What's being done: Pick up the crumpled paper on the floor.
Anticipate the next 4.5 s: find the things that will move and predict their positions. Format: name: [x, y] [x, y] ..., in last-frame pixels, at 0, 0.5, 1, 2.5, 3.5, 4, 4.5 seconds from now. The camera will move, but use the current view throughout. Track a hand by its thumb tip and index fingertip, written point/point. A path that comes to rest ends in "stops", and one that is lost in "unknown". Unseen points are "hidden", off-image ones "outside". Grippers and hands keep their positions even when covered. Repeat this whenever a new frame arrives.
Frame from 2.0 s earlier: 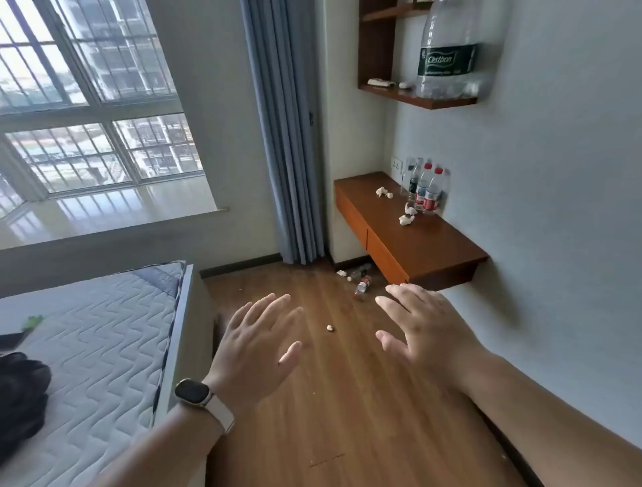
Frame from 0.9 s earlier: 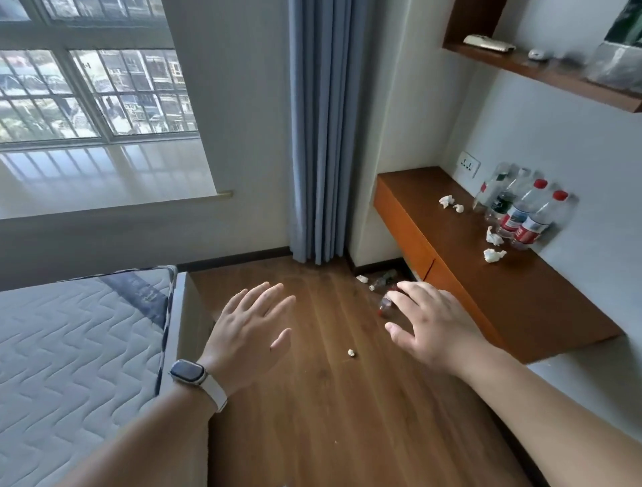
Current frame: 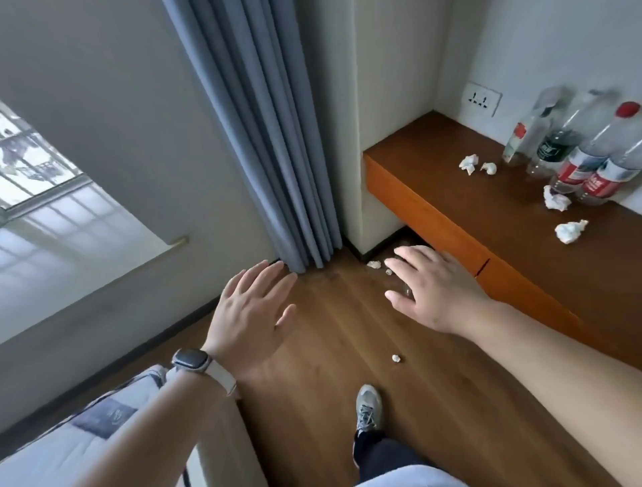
small crumpled white paper ball: [396, 357] [396, 357] [396, 357] hidden [390, 303] [391, 299] [392, 310]
crumpled white paper wad: [374, 264] [374, 264] [374, 264] [374, 264] [379, 264] [375, 276] [383, 282]
left hand: [289, 305]/[288, 278] [316, 201]/[318, 188] [328, 171]/[338, 158] [363, 287]/[371, 281] [371, 271]/[379, 264] [372, 276]/[375, 275] [381, 283]/[385, 281]
right hand: [391, 293]/[393, 267] [406, 205]/[413, 191] [387, 201]/[402, 196] [384, 347]/[392, 345] [387, 301]/[389, 298] [387, 298]/[390, 294] [389, 308]/[393, 305]

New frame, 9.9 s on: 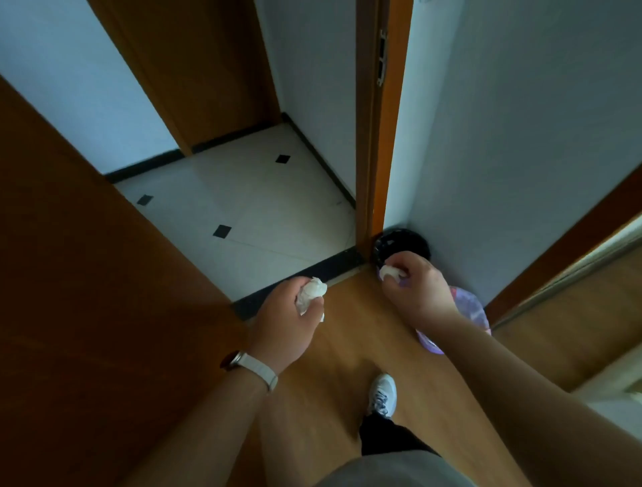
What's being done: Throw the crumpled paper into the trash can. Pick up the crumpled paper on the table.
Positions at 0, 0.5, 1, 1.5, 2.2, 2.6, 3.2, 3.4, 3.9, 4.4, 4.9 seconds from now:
small crumpled white paper ball: [391, 273] [448, 214] [463, 211] [423, 196] [410, 260] [403, 281] [390, 265] [390, 265] [390, 265] [390, 265] hidden
crumpled white paper wad: [311, 293] [379, 219] [399, 198] [383, 187] [382, 246] [379, 265] [389, 264] [389, 264] [389, 264] [389, 264] hidden
left hand: [322, 297]/[315, 279] [400, 200]/[397, 196] [411, 178]/[411, 174] [384, 159]/[385, 158] [390, 230]/[391, 229] [384, 253]/[385, 251] [390, 225]/[395, 222] [393, 208]/[400, 205] [405, 155]/[417, 154] [457, 158]/[480, 151] [632, 279]/outside
right hand: [392, 274]/[384, 266] [457, 199]/[452, 191] [463, 192]/[462, 187] [418, 171]/[420, 168] [409, 243]/[412, 241] [401, 267]/[403, 265] [410, 240]/[416, 241] [412, 217]/[420, 223] [421, 165]/[437, 170] [476, 170]/[508, 172] outside

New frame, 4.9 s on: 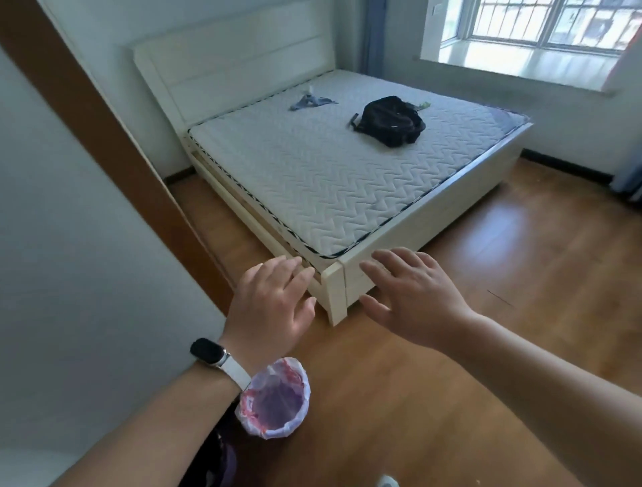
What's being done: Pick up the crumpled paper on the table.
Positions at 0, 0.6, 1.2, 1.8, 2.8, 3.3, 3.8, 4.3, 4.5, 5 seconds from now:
left hand: [309, 300]/[307, 274] [452, 238]/[450, 217] [453, 152]/[459, 138] [516, 125]/[524, 119] [635, 76]/outside outside outside outside outside outside
right hand: [364, 299]/[368, 267] [519, 250]/[529, 228] [512, 151]/[529, 143] [577, 131]/[596, 133] outside outside outside outside outside outside

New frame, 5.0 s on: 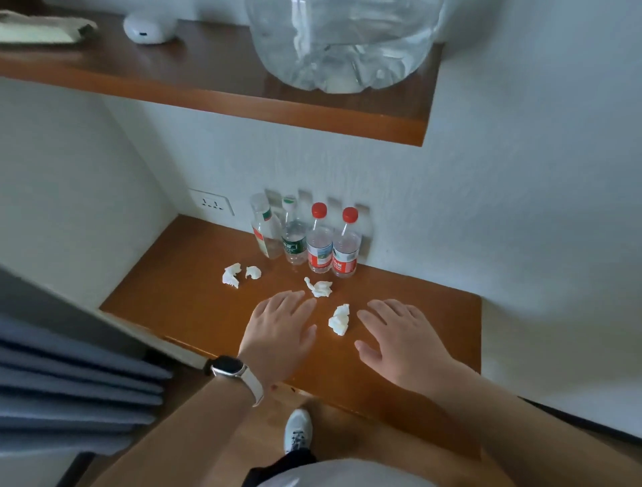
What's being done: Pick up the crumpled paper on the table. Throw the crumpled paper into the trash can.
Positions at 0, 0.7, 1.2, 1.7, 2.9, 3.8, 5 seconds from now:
twisted crumpled white paper: [319, 288] [319, 288] [313, 304] [312, 300] outside outside hidden
large crumpled white paper ball: [339, 319] [338, 317] [340, 328] [357, 318] outside outside hidden
left hand: [316, 323]/[314, 298] [315, 295]/[323, 274] [306, 305]/[313, 299] [309, 304]/[314, 292] outside outside unknown
right hand: [355, 343]/[360, 319] [332, 326]/[339, 309] [338, 336]/[339, 322] [351, 326]/[353, 311] outside outside unknown

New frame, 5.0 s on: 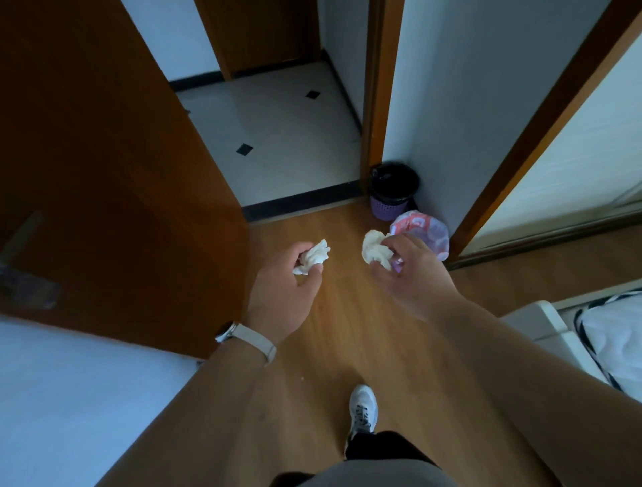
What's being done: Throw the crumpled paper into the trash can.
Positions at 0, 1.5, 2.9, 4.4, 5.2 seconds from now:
twisted crumpled white paper: [313, 257] [302, 96] [395, 72] [398, 149] [398, 149]
large crumpled white paper ball: [376, 249] [363, 98] [426, 92] [396, 164] [396, 164]
left hand: [319, 263]/[314, 243] [302, 94]/[306, 89] [394, 70]/[399, 68] [394, 169]/[399, 166] [398, 106]/[406, 107]
right hand: [375, 264]/[379, 248] [359, 110]/[365, 100] [421, 98]/[429, 97] [396, 186]/[404, 187] [406, 120]/[415, 126]

